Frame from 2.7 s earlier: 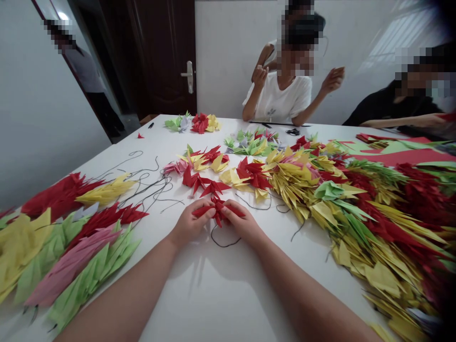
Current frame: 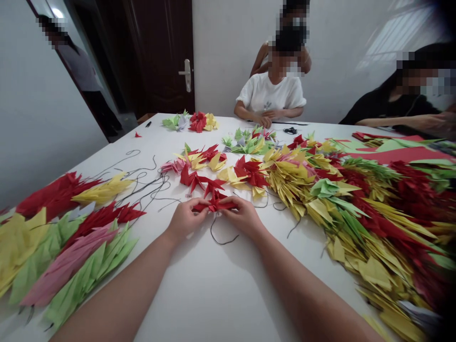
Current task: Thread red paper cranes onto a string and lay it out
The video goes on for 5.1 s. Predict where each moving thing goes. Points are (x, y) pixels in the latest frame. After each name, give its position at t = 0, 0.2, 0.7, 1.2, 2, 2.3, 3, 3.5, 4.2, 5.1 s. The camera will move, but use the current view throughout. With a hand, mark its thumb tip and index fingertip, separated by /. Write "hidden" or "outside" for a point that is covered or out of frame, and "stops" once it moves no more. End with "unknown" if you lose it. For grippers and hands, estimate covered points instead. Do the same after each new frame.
string of red paper cranes: (211, 196) (213, 195) (212, 196) (212, 196) (212, 195) (208, 194) (206, 194) (219, 193) (209, 138) (236, 216)
left hand: (210, 209)/(210, 204) (213, 213)/(212, 205) (209, 207)/(209, 208) (208, 203)/(204, 207) (204, 198)/(201, 195) (202, 197)/(199, 194) (202, 204)/(208, 201) (186, 194)/(182, 185) (216, 226)/(210, 200) (193, 206)/(196, 192)
right hand: (220, 209)/(219, 205) (222, 208)/(222, 205) (224, 206)/(230, 209) (225, 201)/(229, 206) (238, 189)/(236, 195) (217, 209)/(217, 210) (238, 189)/(241, 199) (283, 165)/(287, 174) outside/(205, 22) (321, 212)/(319, 217)

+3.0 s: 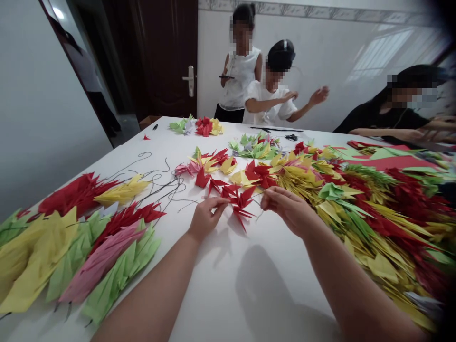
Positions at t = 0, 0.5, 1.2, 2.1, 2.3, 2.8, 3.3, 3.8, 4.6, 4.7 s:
string of red paper cranes: (230, 195) (247, 193) (246, 143) (256, 217) (256, 216) (247, 219) (240, 218) (242, 218) (236, 213) (235, 213)
left hand: (227, 204)/(230, 201) (206, 195)/(201, 186) (239, 225)/(230, 201) (212, 207)/(214, 194) (213, 211)/(212, 201) (208, 222)/(200, 200) (199, 207)/(194, 188) (211, 217)/(204, 208) (228, 229)/(212, 204) (236, 231)/(217, 202)
right hand: (265, 191)/(266, 200) (313, 169)/(314, 177) (320, 17)/(276, 52) (337, 212)/(334, 217) (333, 214)/(330, 219) (317, 222)/(314, 230) (312, 224)/(310, 233) (309, 225)/(307, 233) stops

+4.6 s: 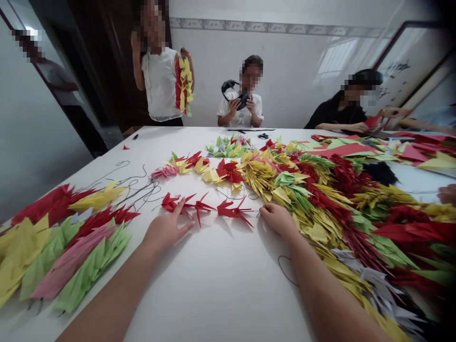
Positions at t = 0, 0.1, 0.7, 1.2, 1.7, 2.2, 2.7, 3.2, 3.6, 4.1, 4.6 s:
left hand: (193, 220)/(182, 201) (198, 220)/(185, 199) (229, 231)/(217, 203) (252, 233)/(237, 205) (255, 232)/(240, 206) (168, 210)/(147, 192) (175, 211)/(164, 202) (192, 214)/(181, 198) (192, 217)/(186, 198) (201, 226)/(201, 203) (229, 226)/(221, 203)

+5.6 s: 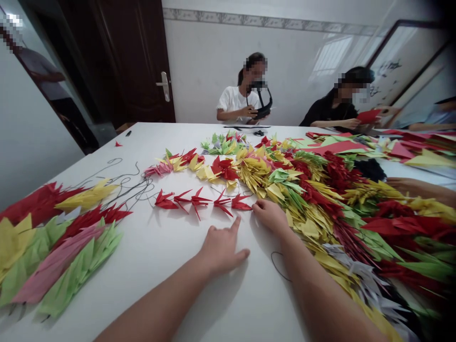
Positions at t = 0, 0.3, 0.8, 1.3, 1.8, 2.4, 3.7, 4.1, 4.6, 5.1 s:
string of red paper cranes: (202, 201) (202, 202) (204, 203) (203, 203) (202, 201) (205, 201) (205, 201) (207, 206) (210, 209) (213, 211)
left hand: (246, 249)/(239, 218) (161, 210)/(159, 200) (170, 212)/(160, 200) (170, 210)/(157, 199) (186, 212)/(174, 196) (201, 221)/(193, 197) (230, 238)/(230, 215) (209, 219)/(214, 226) unknown

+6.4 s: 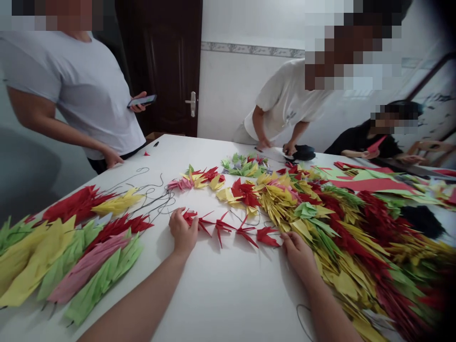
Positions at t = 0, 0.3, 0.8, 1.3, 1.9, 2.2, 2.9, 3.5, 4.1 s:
left hand: (193, 216)/(185, 207) (190, 213)/(190, 213) (184, 209)/(188, 205) (182, 209)/(186, 207) (185, 207)/(189, 208) (187, 208)/(189, 211) (190, 211)/(192, 209) (189, 210)/(187, 207) (187, 218)/(186, 214)

